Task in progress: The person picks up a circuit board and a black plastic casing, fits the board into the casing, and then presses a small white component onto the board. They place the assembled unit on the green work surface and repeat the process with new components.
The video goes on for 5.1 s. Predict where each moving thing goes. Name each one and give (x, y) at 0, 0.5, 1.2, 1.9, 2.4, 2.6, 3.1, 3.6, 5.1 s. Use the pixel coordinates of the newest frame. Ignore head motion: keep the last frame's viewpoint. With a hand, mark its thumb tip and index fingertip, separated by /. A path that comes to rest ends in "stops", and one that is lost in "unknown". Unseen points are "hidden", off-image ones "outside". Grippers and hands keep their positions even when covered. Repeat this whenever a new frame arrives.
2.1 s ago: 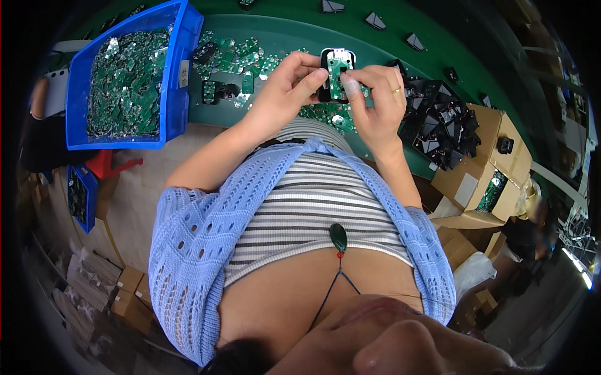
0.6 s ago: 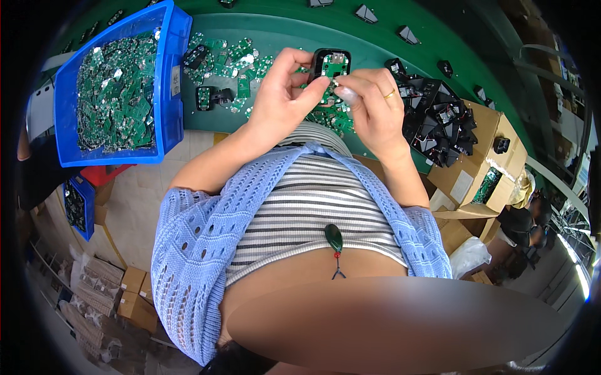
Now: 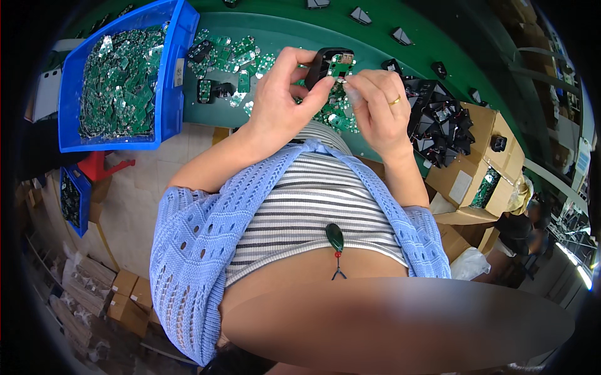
black plastic casing: (326, 69) (328, 74) (334, 83) (327, 83) (324, 83) (328, 85) (331, 77) (334, 77) (316, 62)
green circuit board: (339, 72) (344, 73) (348, 88) (341, 84) (342, 83) (346, 86) (342, 80) (341, 83) (322, 64)
left hand: (331, 81)/(317, 60) (339, 91)/(324, 63) (338, 101)/(331, 71) (335, 98)/(319, 70) (337, 98)/(321, 68) (338, 103)/(326, 71) (331, 91)/(322, 66) (328, 87)/(323, 65) (324, 83)/(305, 55)
right hand: (349, 87)/(353, 76) (351, 89)/(355, 80) (350, 94)/(360, 90) (341, 94)/(357, 84) (341, 94)/(354, 84) (344, 92)/(358, 82) (332, 96)/(356, 57) (346, 95)/(354, 77) (328, 77)/(332, 68)

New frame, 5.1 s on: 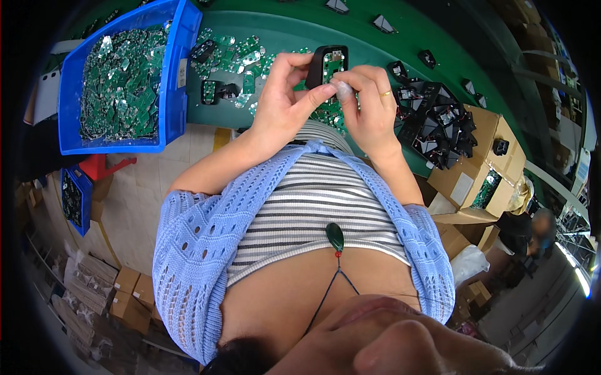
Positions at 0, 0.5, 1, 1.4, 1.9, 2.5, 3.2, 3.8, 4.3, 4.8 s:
black plastic casing: (327, 67) (305, 67) (267, 34) (258, 2) hidden hidden hidden hidden hidden hidden
green circuit board: (332, 69) (309, 67) (267, 34) (258, 2) hidden hidden hidden hidden hidden hidden
black plastic casing: hidden hidden outside (290, 9) (281, 43) (277, 71) (266, 89) (264, 73) (276, 79) (280, 78)
green circuit board: hidden hidden hidden hidden hidden (315, 64) (305, 82) (289, 62) (289, 74) (296, 76)
left hand: (334, 89)/(315, 59) (309, 85)/(293, 59) (263, 27)/(265, 23) outside (285, 43)/(288, 44) (277, 64)/(281, 65) (267, 77)/(276, 73) (267, 64)/(270, 58) (273, 72)/(283, 52) (272, 76)/(287, 60)
right hand: (338, 82)/(342, 75) (315, 80)/(316, 69) (320, 22)/(322, 15) outside (311, 29)/(312, 30) (312, 60)/(318, 59) (302, 74)/(299, 66) (305, 75)/(301, 70) (304, 81)/(308, 76) (310, 80)/(316, 59)

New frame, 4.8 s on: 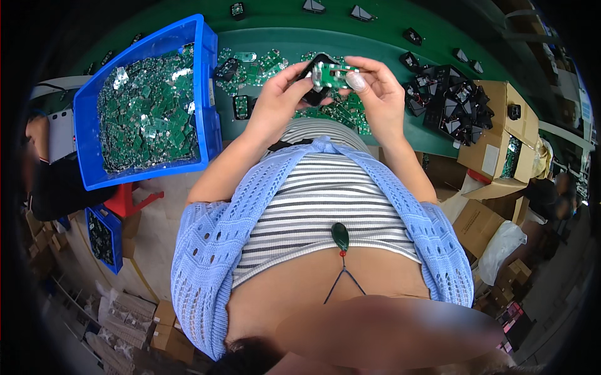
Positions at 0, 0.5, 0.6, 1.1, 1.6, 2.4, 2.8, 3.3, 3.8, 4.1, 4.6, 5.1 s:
black plastic casing: (319, 79) (320, 78) (317, 79) (309, 77) (303, 72) (303, 58) (303, 59) (308, 59) (300, 60) (301, 63) (300, 60) (300, 58)
green circuit board: (333, 76) (321, 77) (320, 78) (320, 73) (323, 79) (320, 55) (321, 56) (325, 57) (318, 57) (319, 58) (319, 56) (319, 52)
left hand: (311, 78)/(319, 63) (320, 74)/(319, 60) (320, 74)/(319, 60) (320, 73)/(324, 64) (321, 69)/(321, 60) (317, 56)/(313, 35) (318, 57)/(316, 37) (320, 56)/(317, 37) (310, 54)/(306, 36) (314, 56)/(309, 38) (315, 55)/(309, 36) (316, 52)/(312, 33)
right hand: (348, 77)/(348, 58) (339, 86)/(349, 68) (338, 85)/(347, 62) (343, 76)/(345, 68) (334, 74)/(335, 64) (336, 69)/(336, 59) (333, 71)/(330, 60) (327, 65)/(336, 44) (332, 60)/(337, 41) (333, 64)/(335, 54) (333, 68)/(335, 58) (336, 70)/(333, 58)

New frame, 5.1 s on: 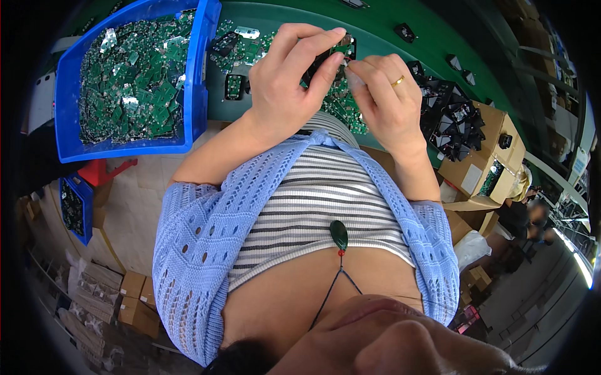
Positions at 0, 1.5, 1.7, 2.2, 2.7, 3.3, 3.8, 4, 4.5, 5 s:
black plastic casing: (323, 61) (321, 58) (326, 64) (316, 60) (327, 64) (324, 44) (320, 46) (321, 47) (269, 15) outside
green circuit board: (343, 56) (342, 57) (345, 59) (338, 55) (314, 73) (327, 48) (321, 47) (322, 48) (270, 15) outside
black plastic casing: (342, 3) (342, 3) (342, 3) (342, 3) (342, 3) (342, 3) (342, 3) (342, 3) (342, 3) outside
left hand: (338, 55)/(341, 35) (337, 55)/(340, 35) (338, 56)/(343, 35) (319, 51)/(324, 31) (320, 63)/(324, 44) (311, 43)/(310, 32) (308, 44)/(308, 32) (313, 45)/(309, 32) (267, 9)/(268, 9) outside
right hand: (352, 77)/(355, 66) (357, 69)/(381, 31) (337, 64)/(353, 43) (350, 64)/(365, 47) (331, 79)/(330, 69) (331, 57)/(335, 49) (331, 53)/(332, 44) (330, 55)/(330, 45) outside outside

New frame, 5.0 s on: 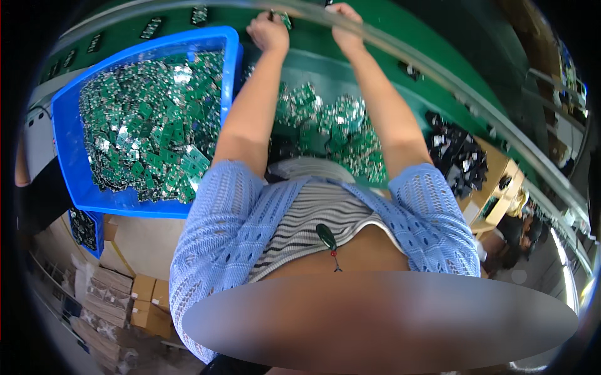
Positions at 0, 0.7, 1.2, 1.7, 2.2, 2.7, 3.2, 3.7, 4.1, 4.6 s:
black plastic casing: (332, 6) (312, 130) (338, 159) (367, 166) (358, 149) (365, 178) (356, 183) (365, 208) (365, 210) (369, 215)
green circuit board: hidden (341, 100) (355, 125) (376, 136) (364, 181) (370, 158) (364, 162) (375, 180) (378, 179) (382, 187)
left hand: (280, 14)/(271, 13) (308, 116)/(308, 108) (332, 147)/(333, 135) (358, 149)/(354, 134) (352, 137)/(347, 125) (359, 159)/(354, 141) (360, 164)/(361, 143) (367, 181)/(375, 177) (373, 182)/(376, 179) (376, 188)/(378, 174)
right hand: (327, 12)/(329, 12) (334, 105)/(352, 97) (360, 128)/(355, 125) (376, 142)/(375, 135) (377, 185)/(396, 172) (382, 166)/(398, 150) (375, 182)/(385, 173) (386, 179)/(390, 180) (390, 185)/(395, 190) (394, 193)/(400, 189)

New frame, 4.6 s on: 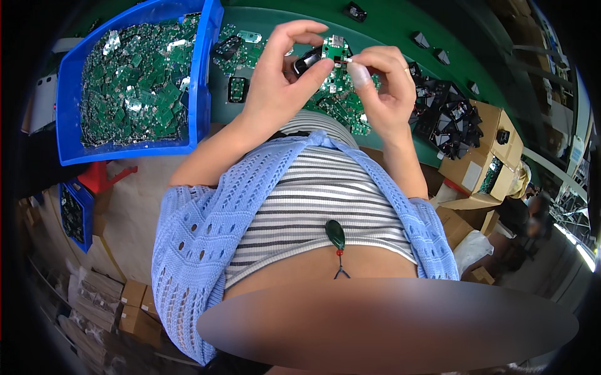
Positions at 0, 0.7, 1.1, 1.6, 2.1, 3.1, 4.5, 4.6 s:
black plastic casing: (315, 61) (315, 63) (313, 58) (320, 58) (322, 65) (318, 49) outside hidden
green circuit board: (336, 62) (337, 53) (334, 50) (341, 52) (320, 75) (322, 49) hidden hidden
black plastic casing: (355, 12) (355, 12) (355, 12) (355, 12) (355, 12) (355, 12) outside (324, 23)
left hand: (330, 64)/(327, 45) (330, 62)/(331, 38) (329, 56)/(327, 34) (329, 57)/(327, 33) (317, 59)/(321, 48) (323, 58)/(307, 40) outside outside
right hand: (351, 66)/(357, 58) (350, 75)/(350, 67) (353, 76)/(346, 65) (339, 57)/(348, 38) (338, 79)/(350, 54) (328, 55)/(332, 50) (340, 28)/(340, 22) (340, 48)/(339, 41)

